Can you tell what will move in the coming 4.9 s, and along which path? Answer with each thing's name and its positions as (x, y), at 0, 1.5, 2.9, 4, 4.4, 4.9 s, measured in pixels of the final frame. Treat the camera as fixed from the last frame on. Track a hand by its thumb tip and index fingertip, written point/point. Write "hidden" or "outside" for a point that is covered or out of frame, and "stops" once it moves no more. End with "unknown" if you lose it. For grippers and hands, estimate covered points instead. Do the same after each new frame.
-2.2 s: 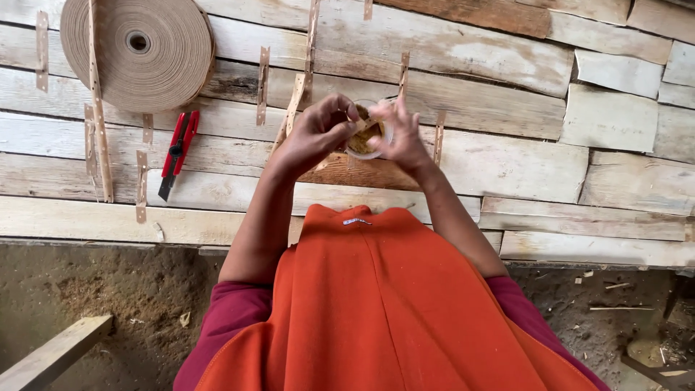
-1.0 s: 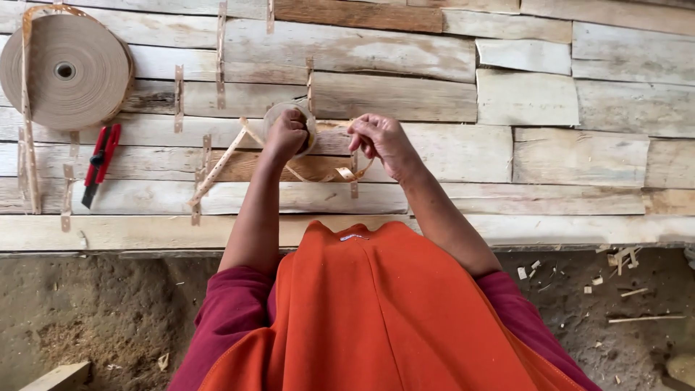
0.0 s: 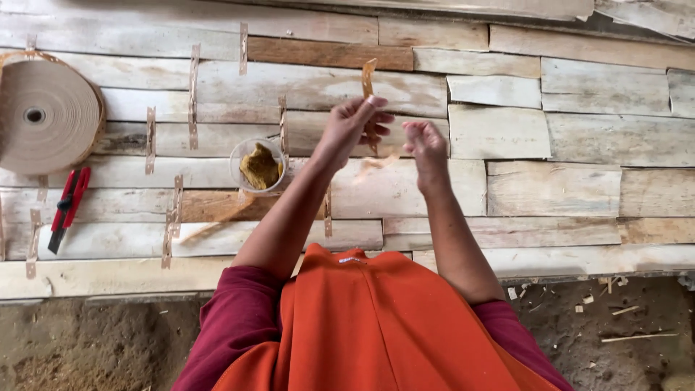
long perforated brown paper tape strip: (375, 161) (382, 88) (376, 72) (379, 76) (392, 88) (380, 89)
left hand: (377, 97)/(384, 102) (351, 42)/(360, 37) (364, 55)/(377, 20) (384, 39)/(376, 20) (383, 38)/(376, 21) (373, 42)/(368, 24)
right hand: (412, 123)/(409, 124) (391, 12)/(391, 13) (387, 19)/(384, 29) (393, 17)/(388, 22) (410, 6)/(411, 12) (374, 24)/(400, 17)

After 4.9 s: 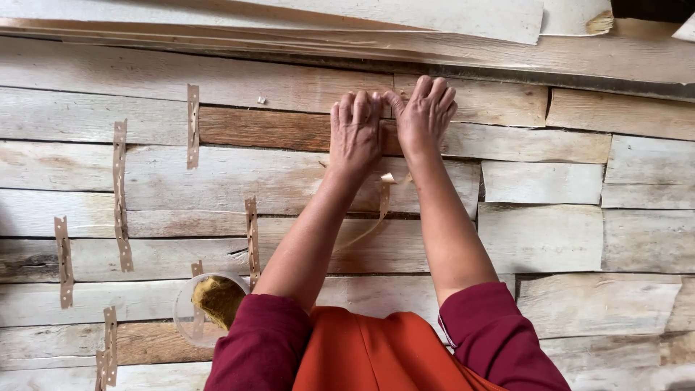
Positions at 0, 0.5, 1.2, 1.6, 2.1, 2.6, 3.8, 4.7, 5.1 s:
long perforated brown paper tape strip: (387, 185) (386, 189) (380, 192) (388, 202) (397, 201) (392, 183) (391, 185) (379, 234) (315, 335)
left hand: (382, 124)/(376, 96) (374, 120)/(377, 96) (427, 119)/(400, 66) (414, 122)/(413, 100) (406, 123)/(386, 90) (388, 123)/(394, 86) (404, 130)/(405, 106) (413, 187)/(406, 146) (333, 337)/(327, 281)
right hand: (385, 96)/(423, 88) (417, 95)/(423, 88) (434, 92)/(434, 86) (444, 77)/(431, 70) (429, 101)/(427, 106) (408, 106)/(411, 117) (415, 103)/(434, 91) (427, 163)/(415, 154) (351, 322)/(331, 288)

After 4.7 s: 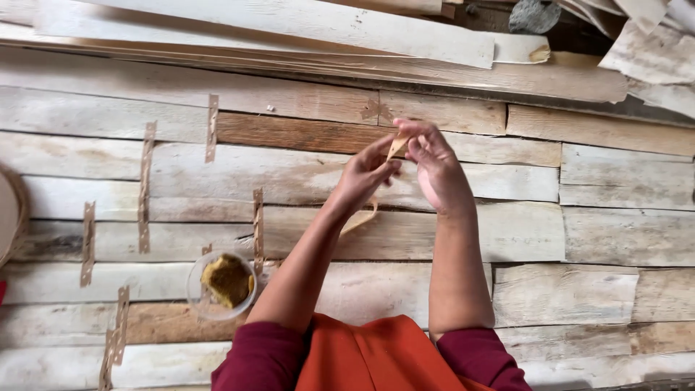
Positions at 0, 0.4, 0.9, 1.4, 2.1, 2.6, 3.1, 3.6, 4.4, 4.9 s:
long perforated brown paper tape strip: (375, 203) (322, 277) (260, 303) (237, 299) (241, 343) (217, 371) (363, 272) (422, 322) (392, 223) (386, 200)
left hand: (402, 164)/(395, 134) (336, 282)/(331, 243) (256, 311)/(268, 294) (220, 317)/(220, 331) (203, 320)/(209, 291) outside/(122, 357) (340, 342)/(348, 319) (415, 308)/(433, 302) (382, 120)/(378, 110) (379, 99)/(377, 96)
right hand: (412, 138)/(402, 132) (355, 243)/(338, 222) (349, 263)/(348, 238) (324, 216)/(325, 188) (228, 318)/(219, 289) (239, 304)/(217, 269) (458, 239)/(492, 210) (460, 257)/(440, 247) (391, 174)/(383, 180) (383, 148)/(375, 153)

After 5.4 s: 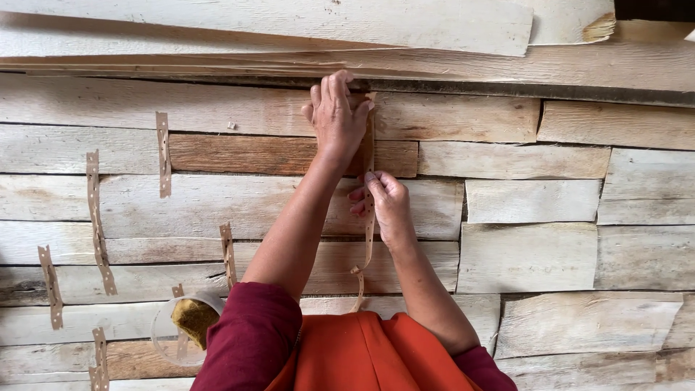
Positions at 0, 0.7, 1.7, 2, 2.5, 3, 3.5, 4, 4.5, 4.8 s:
long perforated brown paper tape strip: (369, 234) (369, 233) (353, 238) (364, 212) (370, 181) (353, 193) (332, 288) outside outside outside
clear plastic cup with yellow sponge: (188, 328) (188, 328) (188, 328) (188, 328) (188, 328) (188, 328) (188, 328) (188, 328) (275, 273) (340, 290)
left hand: (369, 107)/(351, 82) (371, 122)/(377, 103) (371, 152)/(376, 105) (371, 151)/(375, 99) (375, 154)/(364, 83) (368, 132)/(363, 81) (349, 247)/(348, 242) outside outside outside
right hand: (367, 175)/(358, 179) (364, 172)/(357, 186) (333, 187)/(328, 199) (381, 122)/(413, 114) (361, 88)/(419, 75) (362, 133)/(398, 103) (339, 256)/(336, 242) (245, 326)/(238, 308) (307, 275)/(311, 257) (370, 301)/(398, 279)

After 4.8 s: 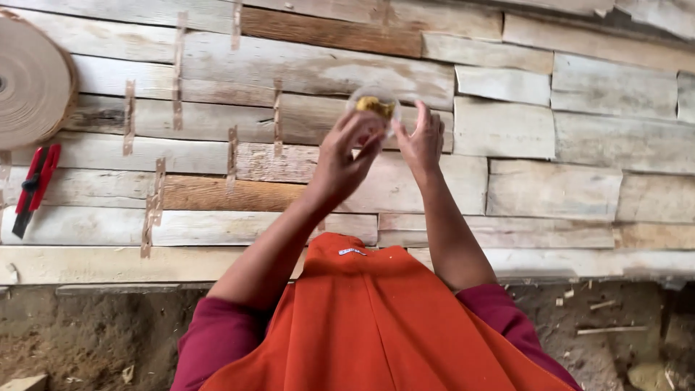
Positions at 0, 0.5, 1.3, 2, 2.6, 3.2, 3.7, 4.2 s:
long perforated brown paper tape strip: (353, 163) (451, 116) (448, 113) (386, 122) (438, 39) (476, 35) (456, 48) (449, 53)
left hand: (383, 134)/(385, 125) (375, 38)/(373, 39) (361, 102)/(363, 96) (350, 33)/(354, 25) outside outside outside outside
right hand: (396, 121)/(417, 103) (453, 141)/(450, 124) (358, 108)/(352, 71) (361, 117)/(358, 77) (431, 63)/(428, 59) (497, 55)/(498, 47) (426, 47)/(436, 36) (425, 53)/(437, 38)

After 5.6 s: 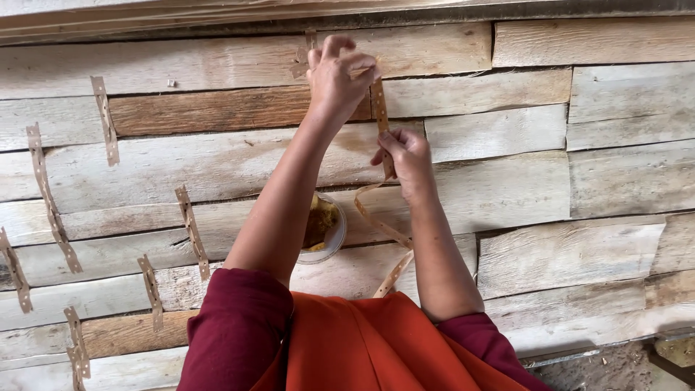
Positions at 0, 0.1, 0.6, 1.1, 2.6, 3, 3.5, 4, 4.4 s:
left hand: (378, 69)/(374, 65) (371, 71)/(369, 76) (369, 77)/(371, 77) (356, 85)/(347, 21) (377, 107)/(378, 68) (381, 117)/(379, 66) (381, 118)/(378, 67) (382, 133)/(378, 66) (366, 123)/(377, 62)
right hand: (381, 137)/(379, 143) (374, 140)/(373, 145) (369, 135)/(370, 143) (367, 136)/(368, 145) (366, 131)/(368, 147) (368, 129)/(365, 140) (363, 130)/(365, 148) (370, 136)/(370, 152) (365, 113)/(364, 128)

